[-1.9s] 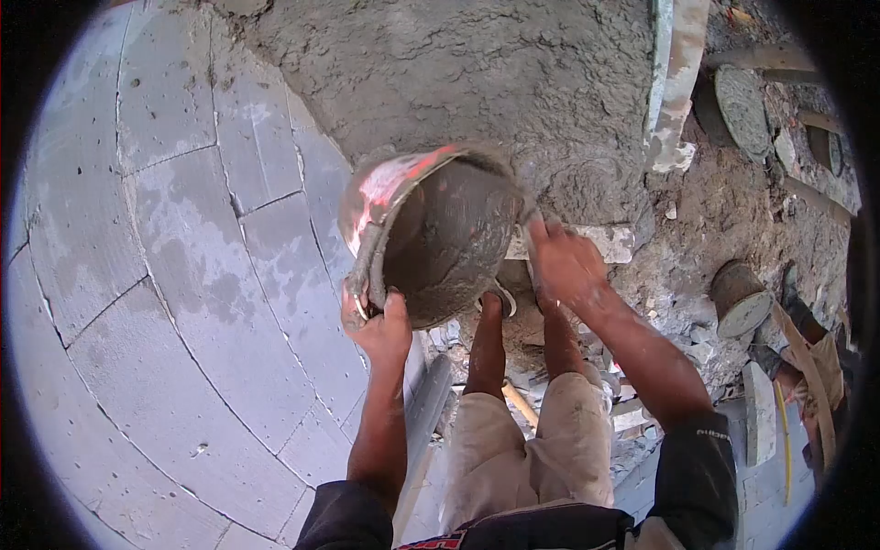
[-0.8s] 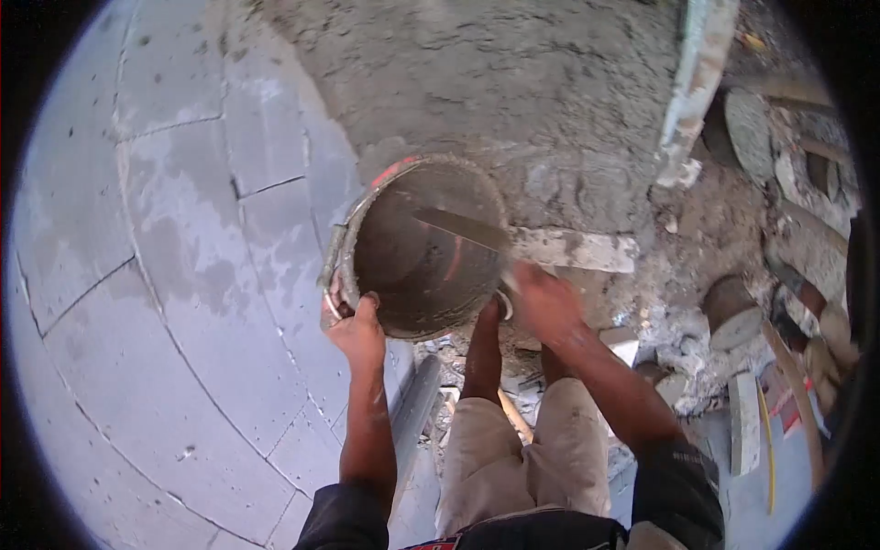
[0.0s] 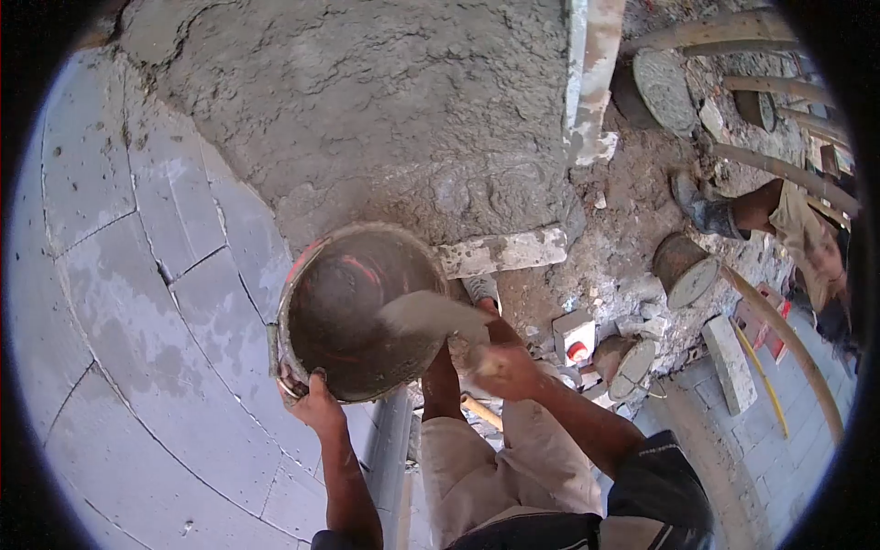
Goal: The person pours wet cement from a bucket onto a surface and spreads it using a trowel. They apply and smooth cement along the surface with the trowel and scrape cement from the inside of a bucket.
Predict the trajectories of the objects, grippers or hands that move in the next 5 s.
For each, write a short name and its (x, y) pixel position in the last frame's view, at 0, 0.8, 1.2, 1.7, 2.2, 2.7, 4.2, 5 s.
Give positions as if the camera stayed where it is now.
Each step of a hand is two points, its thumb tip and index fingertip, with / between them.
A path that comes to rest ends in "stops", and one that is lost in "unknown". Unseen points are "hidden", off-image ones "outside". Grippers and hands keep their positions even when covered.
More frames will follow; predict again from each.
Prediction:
worn red and white bucket: (362, 312) (356, 291) (343, 290) (327, 283) (475, 271) (655, 165) (603, 219) (603, 219)
wooden-handled trowel: (443, 319) (338, 305) (385, 282) (485, 304) (566, 349) (587, 337) (351, 237) (337, 224)
left hand: (316, 373)/(291, 354) (322, 358)/(298, 330) (316, 361)/(303, 347) (283, 336)/(259, 310) (448, 299)/(422, 267) (686, 198)/(657, 170) (409, 412)/(389, 389) (397, 409)/(380, 386)
right hand: (470, 374)/(474, 354) (367, 341)/(366, 331) (393, 304)/(401, 295) (476, 328)/(486, 318) (533, 364)/(542, 360) (562, 366)/(564, 359) (346, 272)/(356, 268) (334, 250)/(345, 256)

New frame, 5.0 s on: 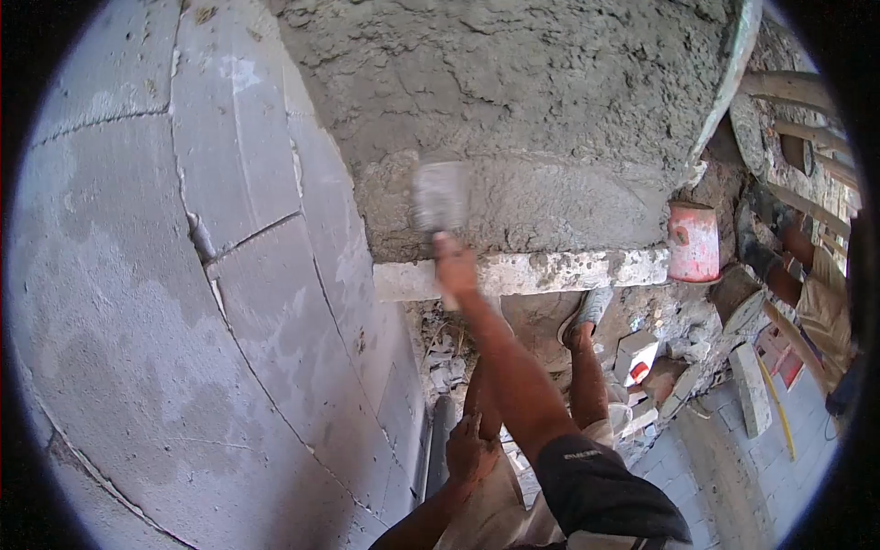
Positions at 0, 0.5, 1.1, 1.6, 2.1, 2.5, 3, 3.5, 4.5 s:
wooden-handled trowel: (441, 209) (632, 225) (417, 246) (584, 240) (651, 221) (629, 262) (686, 274) (693, 268) (689, 227)
left hand: (496, 438)/(476, 412) (491, 434)/(474, 413) (495, 439)/(480, 420) (498, 437)/(483, 420) (510, 437)/(497, 423) (536, 431)/(521, 420) (554, 426)/(536, 417) (572, 426)/(553, 416) (547, 429)/(531, 417)
right hand: (438, 241)/(442, 251) (618, 248)/(610, 252) (399, 270)/(419, 271) (571, 265)/(575, 261) (648, 247)/(644, 257) (633, 308)/(624, 304) (675, 318)/(678, 315) (690, 298)/(689, 292) (673, 255)/(669, 251)

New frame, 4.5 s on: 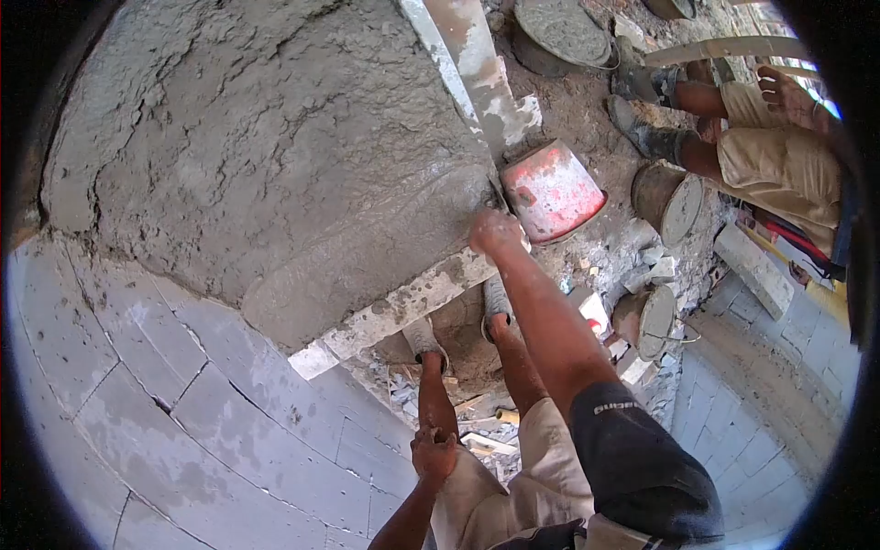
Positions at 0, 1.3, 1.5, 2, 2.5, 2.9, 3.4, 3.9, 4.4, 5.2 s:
wooden-handled trowel: (496, 197) (628, 398) (617, 453) (577, 488) (656, 435) (625, 357) (497, 347) (467, 334) (474, 342) (333, 296)
white bucket of cement powder: (583, 378) (583, 378) (583, 378) (591, 392) (625, 385) (533, 351) (454, 352) stops
left hand: (453, 439)/(437, 432) (558, 421)/(560, 395) (619, 406)/(627, 392) (604, 440)/(600, 439) (648, 460)/(630, 457) (573, 397)/(564, 406) (442, 394)/(458, 392) (410, 394)/(423, 397) (446, 440)/(438, 436) (454, 477)/(433, 468)
right hand: (485, 240)/(487, 233) (605, 431)/(609, 426) (591, 471)/(592, 473) (557, 504)/(557, 506) (632, 459)/(631, 463) (625, 398)/(628, 395) (524, 376)/(529, 355) (476, 364)/(482, 349) (503, 375)/(506, 365) (351, 340)/(355, 333)

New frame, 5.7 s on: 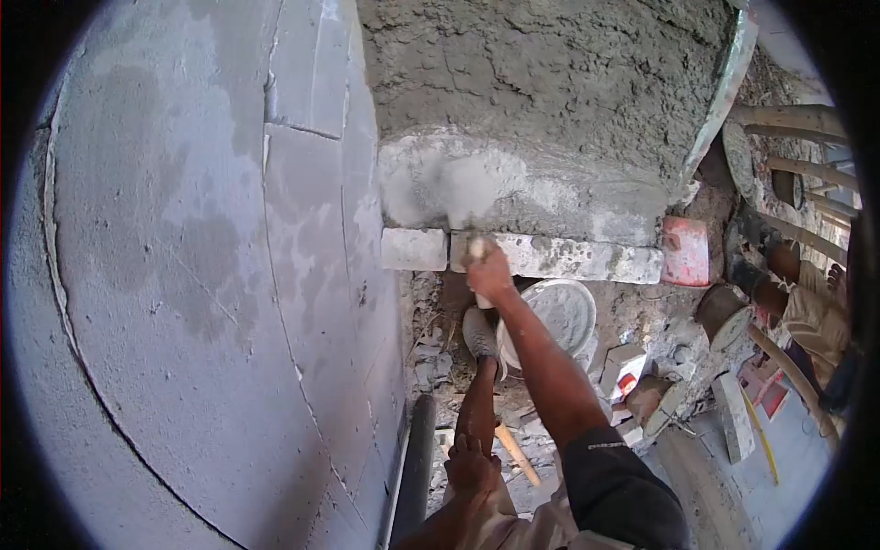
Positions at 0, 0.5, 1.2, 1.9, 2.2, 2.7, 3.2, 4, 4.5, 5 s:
wooden-handled trowel: (469, 203) (528, 189) (623, 203) (581, 221) (610, 207) (574, 324) (589, 327) (610, 246) (481, 221) (542, 250)
left hand: (493, 459)/(474, 444) (496, 449)/(479, 431) (521, 451)/(500, 435) (505, 451)/(484, 436) (500, 450)/(482, 435) (510, 450)/(493, 436) (527, 452)/(508, 439) (531, 451)/(513, 442) (513, 454)/(490, 439) (501, 451)/(486, 440)
right hand: (465, 261)/(473, 251) (510, 239)/(527, 231) (603, 240)/(609, 235) (560, 270)/(565, 260) (590, 256)/(594, 253) (575, 348)/(577, 344) (595, 368)/(598, 352) (604, 296)/(614, 281) (479, 277)/(487, 262) (548, 308)/(559, 289)

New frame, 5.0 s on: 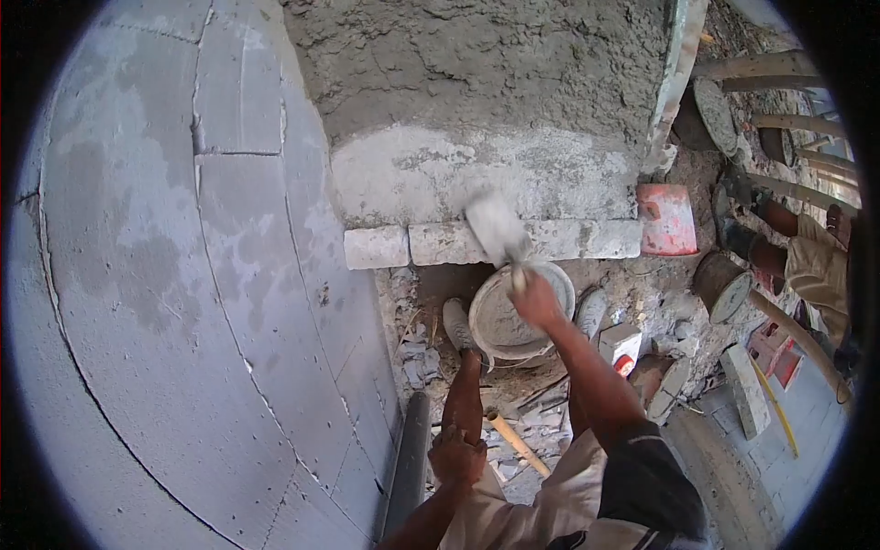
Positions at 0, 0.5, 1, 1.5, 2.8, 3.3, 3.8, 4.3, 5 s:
wooden-handled trowel: (499, 234) (533, 305) (604, 230) (608, 200) (537, 317) (553, 230) (520, 75) (540, 318) (589, 91)
left hand: (479, 444)/(463, 432) (496, 445)/(478, 434) (518, 443)/(500, 434) (516, 442)/(495, 433) (498, 444)/(486, 436) (510, 445)/(492, 439) (486, 446)/(471, 441) (469, 444)/(458, 435) (445, 470)/(413, 456)
right hand: (512, 292)/(523, 272) (530, 335)/(532, 325) (606, 285)/(603, 272) (608, 246)/(606, 241) (535, 349)/(541, 340) (576, 280)/(578, 266) (515, 108)/(528, 112) (535, 360)/(548, 350) (598, 151)/(601, 146)

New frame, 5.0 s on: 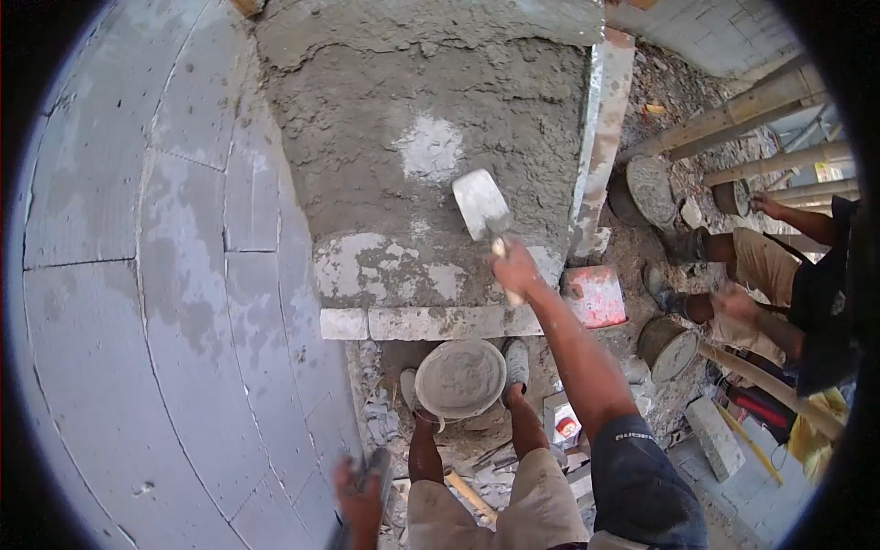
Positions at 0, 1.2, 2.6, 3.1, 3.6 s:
wooden-handled trowel: (484, 212) hidden hidden hidden (414, 155)

